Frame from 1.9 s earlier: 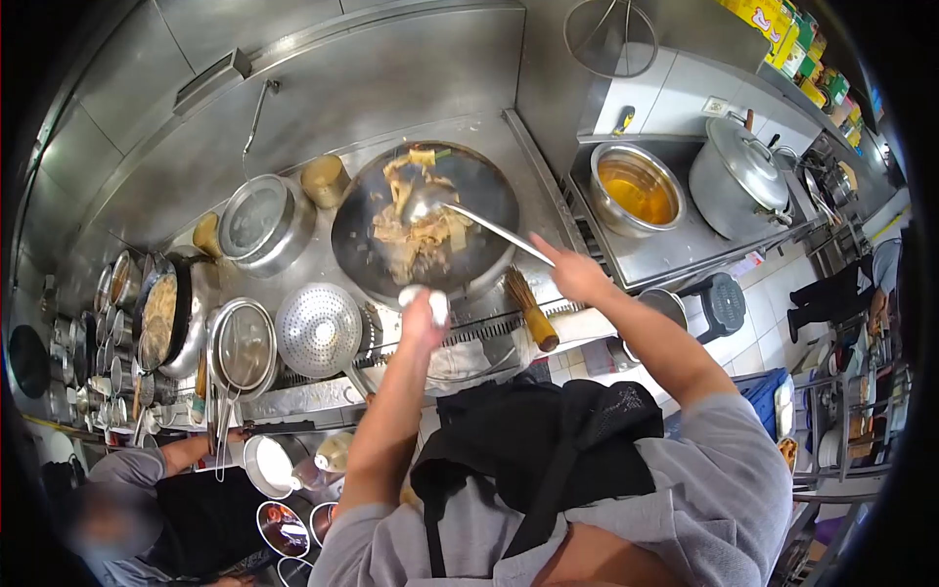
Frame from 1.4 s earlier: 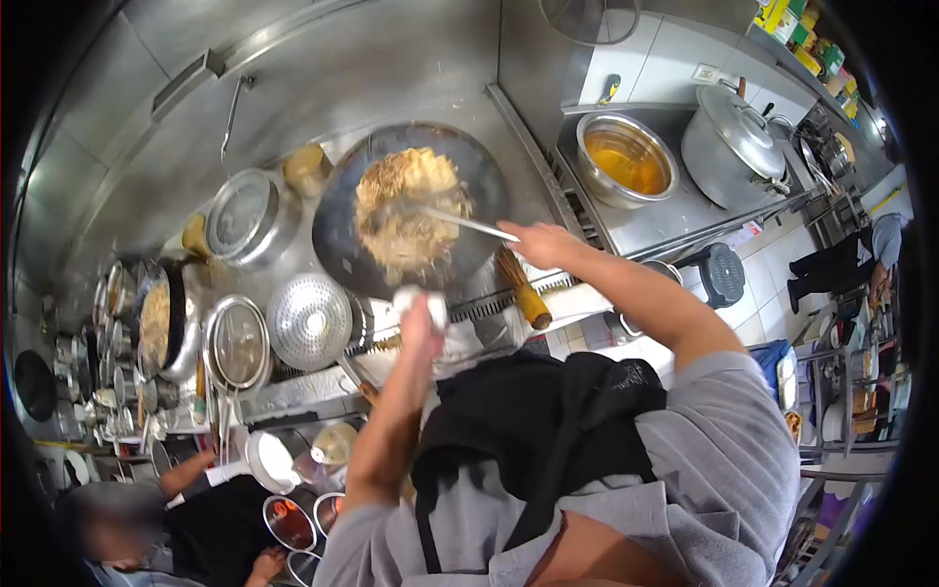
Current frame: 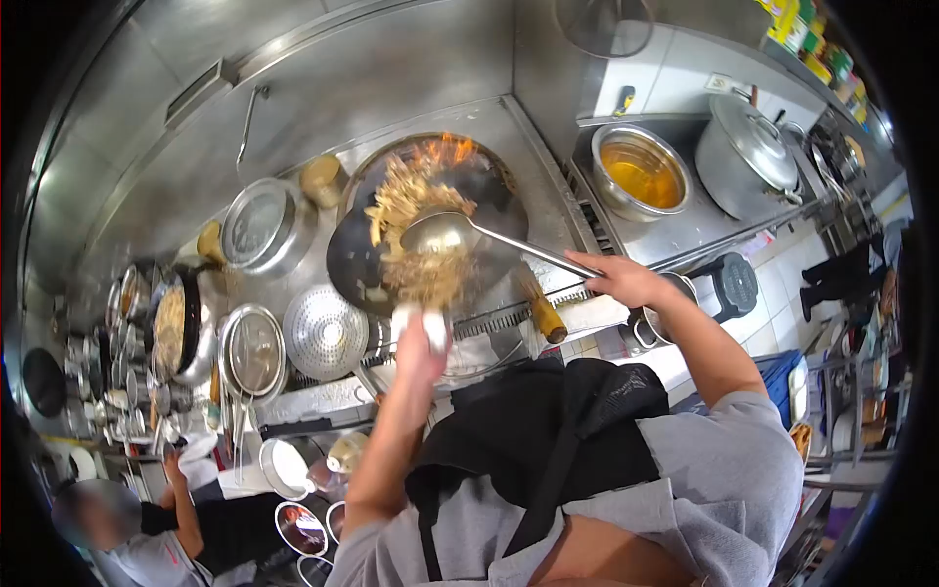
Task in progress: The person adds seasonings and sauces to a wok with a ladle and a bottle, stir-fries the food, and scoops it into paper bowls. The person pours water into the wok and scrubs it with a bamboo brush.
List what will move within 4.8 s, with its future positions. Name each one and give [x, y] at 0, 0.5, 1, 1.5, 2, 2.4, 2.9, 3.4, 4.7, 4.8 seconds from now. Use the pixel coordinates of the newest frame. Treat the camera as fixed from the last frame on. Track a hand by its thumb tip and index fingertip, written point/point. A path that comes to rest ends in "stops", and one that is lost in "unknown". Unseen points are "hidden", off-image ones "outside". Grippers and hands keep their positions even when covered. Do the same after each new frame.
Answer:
black wok: [423, 242] [424, 238] [411, 205] [411, 205] [413, 202] [432, 221] [430, 209] [423, 228] [412, 207] [412, 207]
metal ladle with wooden handle: [528, 248] [521, 246] [509, 184] [470, 230] [466, 227] [489, 243] [507, 247] [527, 262] [466, 213] [482, 197]
white cloth: [424, 323] [432, 333] [412, 380] [400, 372] [434, 277] [441, 294] [440, 284] [426, 301] [386, 398] [384, 404]
left hand: [418, 308]/[428, 308] [433, 320]/[438, 320] [399, 366]/[420, 365] [382, 360]/[402, 353] [439, 265]/[443, 268] [438, 278]/[446, 281] [436, 268]/[447, 271] [421, 282]/[429, 286] [375, 386]/[394, 381] [372, 394]/[391, 389]
right hand: [584, 277]/[561, 243] [576, 290]/[557, 255] [539, 225]/[522, 188] [506, 260]/[486, 225] [537, 252]/[493, 231] [570, 259]/[519, 241] [582, 269]/[533, 248] [603, 292]/[560, 260] [494, 243]/[481, 207] [499, 232]/[488, 196]

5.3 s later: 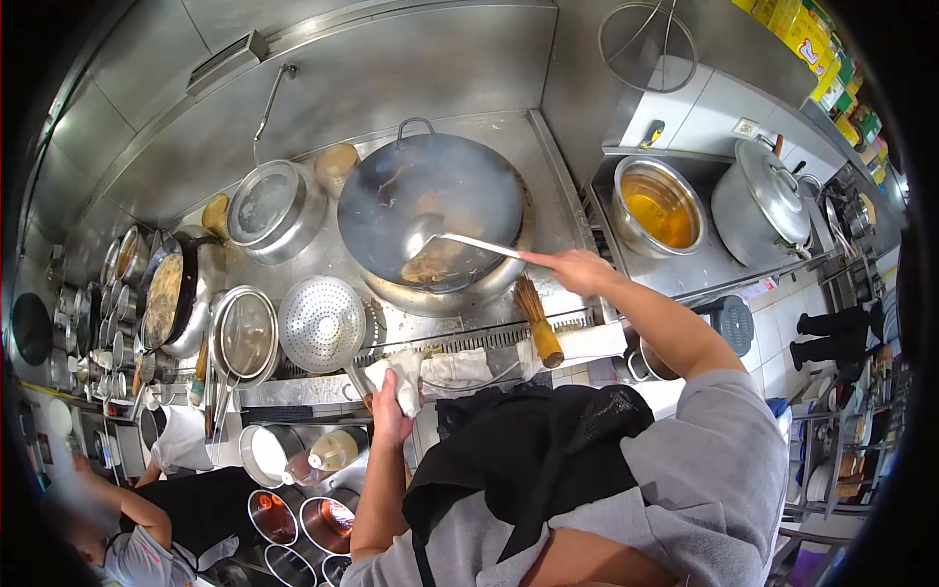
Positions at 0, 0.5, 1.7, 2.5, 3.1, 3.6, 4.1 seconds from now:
black wok: [430, 213] [443, 209] [441, 267] [436, 222] [440, 245] [437, 228] [415, 211]
metal ladle with wooden handle: [491, 248] [650, 228] [512, 255] [494, 248] [526, 233] [532, 231] [387, 176]
white cloth: [399, 379] [436, 319] [447, 383] [431, 300] [438, 326] [431, 305] [383, 379]
left hand: [386, 368]/[408, 363] [417, 297]/[439, 303] [458, 378]/[461, 374] [431, 293]/[440, 299] [435, 306]/[445, 306] [430, 294]/[437, 298] [370, 365]/[392, 368]
right hand: [564, 272]/[523, 249] [650, 280]/[666, 237] [582, 306]/[541, 273] [539, 281]/[525, 251] [562, 262]/[549, 237] [582, 274]/[564, 243] [391, 199]/[389, 180]

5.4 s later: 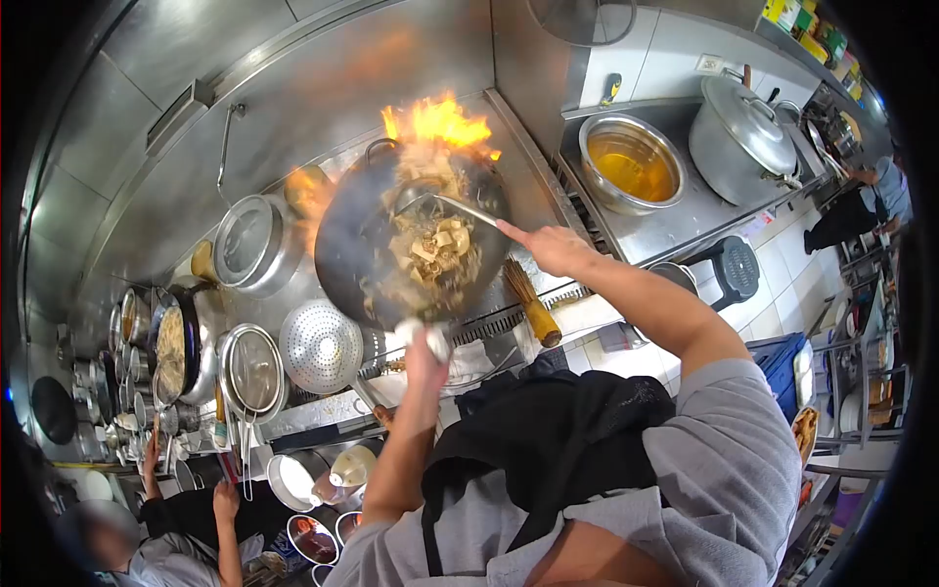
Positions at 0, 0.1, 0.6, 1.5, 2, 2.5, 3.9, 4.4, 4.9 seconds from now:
black wok: [411, 242] [420, 268] [416, 268] [401, 232] [379, 214] [399, 238] [405, 253] [391, 217] [390, 233]
metal ladle with wooden handle: [481, 217] [494, 234] [486, 241] [475, 249] [495, 149] [477, 232] [468, 256] [451, 171] [494, 256]
white cloth: [427, 338] [437, 379] [438, 378] [424, 323] [434, 333] [426, 319] [422, 346] [410, 294] [419, 317]
left hand: [425, 328]/[430, 327] [431, 359]/[435, 357] [438, 361]/[438, 360] [426, 317]/[428, 314] [439, 318]/[428, 310] [425, 306]/[432, 309] [427, 328]/[430, 336] [411, 277]/[418, 279] [418, 308]/[425, 309]
right hand: [547, 252]/[505, 227] [561, 271]/[516, 240] [560, 285]/[517, 254] [557, 278]/[511, 252] [536, 225]/[517, 170] [520, 268]/[489, 224] [478, 267]/[464, 250] [508, 240]/[479, 188] [567, 300]/[530, 268]

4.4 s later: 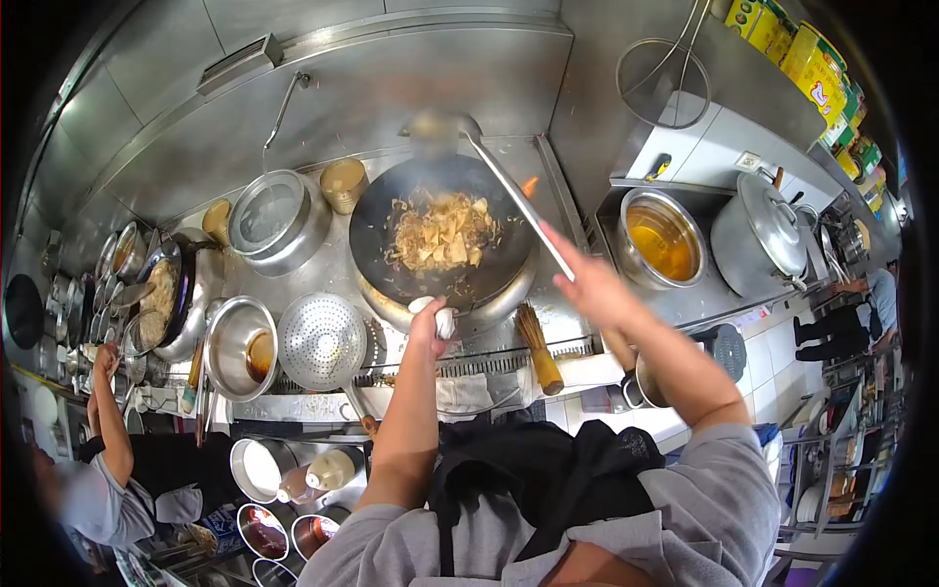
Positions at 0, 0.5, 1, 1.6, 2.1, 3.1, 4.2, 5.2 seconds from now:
black wok: [442, 235] [442, 250] [449, 274] [442, 258] [448, 281] [450, 254] [451, 293] [437, 281]
metal ladle with wooden handle: [525, 210] [530, 299] [511, 279] [547, 267] [560, 264] [528, 270] [521, 281] [485, 304]
white cloth: [434, 314] [442, 339] [451, 388] [447, 357] [445, 388] [453, 332] [445, 400] [430, 378]
left hand: [440, 298]/[445, 302] [443, 330]/[450, 333] [456, 376]/[457, 375] [448, 351]/[454, 351] [449, 369]/[456, 361] [458, 324]/[465, 330] [446, 372]/[451, 371] [437, 364]/[439, 370]
right hand: [561, 288]/[547, 233] [587, 354]/[561, 318] [573, 331]/[534, 298] [604, 325]/[568, 289] [602, 322]/[586, 273] [564, 317]/[542, 273] [580, 333]/[546, 290] [512, 332]/[502, 302]

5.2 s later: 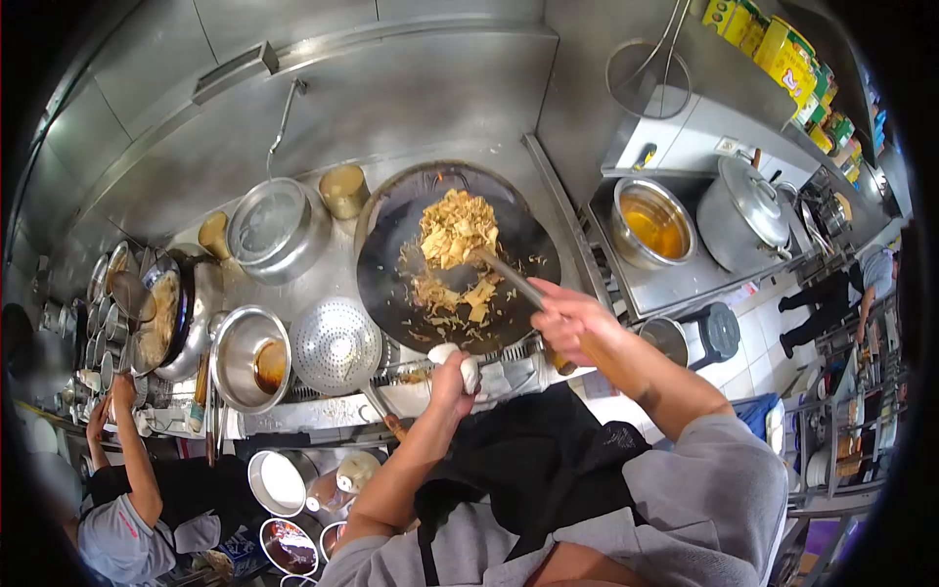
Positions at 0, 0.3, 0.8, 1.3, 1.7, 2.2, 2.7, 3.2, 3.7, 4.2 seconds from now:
black wok: [458, 270] [463, 247] [483, 250] [440, 481] [482, 573] outside outside outside [545, 569] [550, 561]
metal ladle with wooden handle: [516, 282] [516, 262] [578, 213] [519, 367] [477, 533] [479, 584] outside outside [401, 575] [406, 582]
white cloth: [458, 364] [461, 341] [499, 341] [556, 520] [549, 525] [557, 529] [531, 532] [535, 533] [555, 505] [543, 498]
left hand: [464, 350]/[466, 356] [466, 329]/[469, 334] [500, 329]/[501, 336] [552, 515]/[546, 508] [547, 530]/[546, 525] [557, 533]/[557, 532] [526, 538]/[524, 535] [527, 535]/[525, 532] [551, 512]/[549, 510] [544, 506]/[538, 506]
right hand: [545, 303]/[530, 280] [529, 279]/[525, 265] [597, 223]/[572, 216] [565, 348]/[513, 355] [484, 509]/[468, 527] [481, 567]/[474, 582] outside outside [373, 536]/[383, 566] [373, 546]/[386, 572]

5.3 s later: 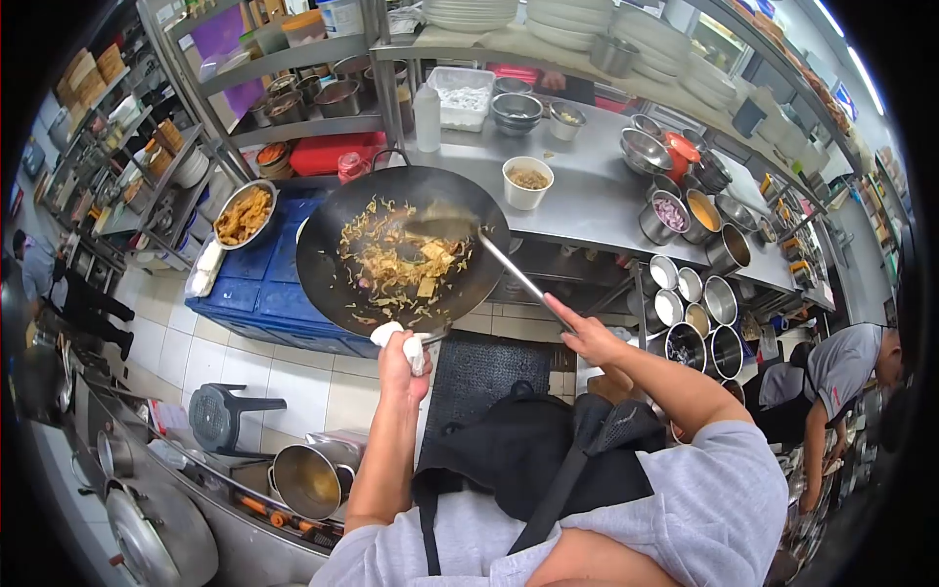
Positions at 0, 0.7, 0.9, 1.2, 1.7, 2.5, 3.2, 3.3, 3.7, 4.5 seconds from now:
black wok: [403, 252] [425, 265] [433, 251] [437, 248] [435, 211] [462, 243] [458, 215] [462, 203] [462, 191] [441, 163]
metal ladle with wooden handle: [518, 274] [526, 266] [505, 230] [546, 288] [550, 232] [527, 294] [547, 238] [555, 226] [605, 185] [582, 191]
white cloth: [401, 342] [421, 353] [435, 344] [432, 337] [428, 271] [457, 332] [449, 307] [455, 295] [466, 280] [435, 240]
left hand: [408, 331]/[409, 338] [429, 341]/[429, 347] [443, 332]/[441, 337] [438, 323]/[436, 330] [430, 270]/[434, 271] [473, 328]/[467, 327] [458, 299]/[456, 302] [462, 284]/[461, 288] [467, 269]/[472, 275] [441, 233]/[442, 237]
right hand: [568, 339]/[550, 293] [595, 288]/[554, 269] [548, 283]/[522, 241] [612, 313]/[574, 292] [595, 304]/[584, 254] [546, 323]/[534, 291] [564, 253]/[546, 237] [572, 238]/[554, 226] [623, 205]/[607, 189] [605, 240]/[599, 201]

